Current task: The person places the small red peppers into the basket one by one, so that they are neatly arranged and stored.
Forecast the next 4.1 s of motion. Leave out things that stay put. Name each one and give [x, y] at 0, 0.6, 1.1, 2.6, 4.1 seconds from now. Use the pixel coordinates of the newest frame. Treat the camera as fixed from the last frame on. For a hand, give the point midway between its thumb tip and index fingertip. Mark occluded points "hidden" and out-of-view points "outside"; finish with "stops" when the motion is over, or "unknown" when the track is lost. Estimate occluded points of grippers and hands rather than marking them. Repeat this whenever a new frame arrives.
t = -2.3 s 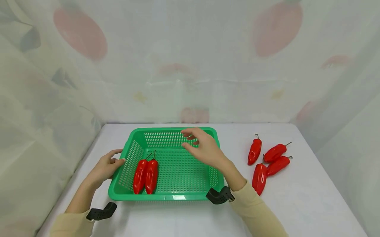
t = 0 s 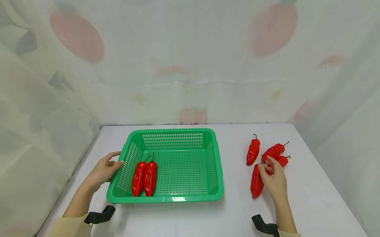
red pepper with straight stem: [257, 180] [257, 180] [255, 180] [254, 171] [239, 143]
right hand: [260, 162] [262, 173] [255, 174] [253, 168] [238, 138]

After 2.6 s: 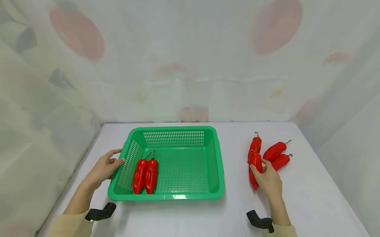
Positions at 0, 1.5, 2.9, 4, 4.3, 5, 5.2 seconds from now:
red pepper with straight stem: [255, 170] [240, 142] [204, 142] [181, 146] [178, 149] [171, 157] [169, 158]
right hand: [254, 166] [240, 137] [201, 133] [175, 137] [171, 140] [165, 148] [164, 150]

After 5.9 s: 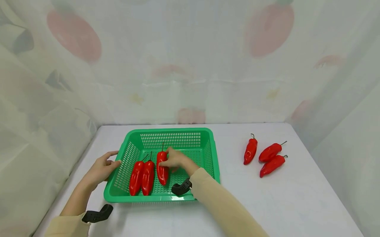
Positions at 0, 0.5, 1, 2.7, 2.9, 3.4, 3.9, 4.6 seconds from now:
red pepper with straight stem: [163, 168] [163, 170] [162, 175] [159, 177] stops
right hand: [158, 160] [158, 161] [157, 165] [155, 169] [155, 169] [156, 164] [155, 154] [158, 138]

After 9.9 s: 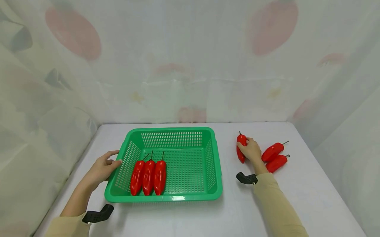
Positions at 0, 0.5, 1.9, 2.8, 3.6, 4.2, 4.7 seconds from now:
red pepper with hooked stem: [241, 148] [242, 145] [234, 131] [221, 130] [205, 135] [190, 143] [181, 152]
right hand: [240, 141] [241, 138] [233, 123] [219, 119] [201, 124] [185, 131] [176, 140]

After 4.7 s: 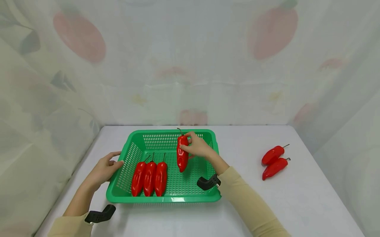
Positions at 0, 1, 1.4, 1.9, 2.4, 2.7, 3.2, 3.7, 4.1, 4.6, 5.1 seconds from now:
red pepper with hooked stem: [182, 153] [177, 164] [177, 169] [176, 173] [173, 178] stops
right hand: [178, 142] [172, 153] [172, 158] [171, 161] [168, 166] [168, 167] [167, 166] [167, 166] [169, 163] [170, 155] [169, 151]

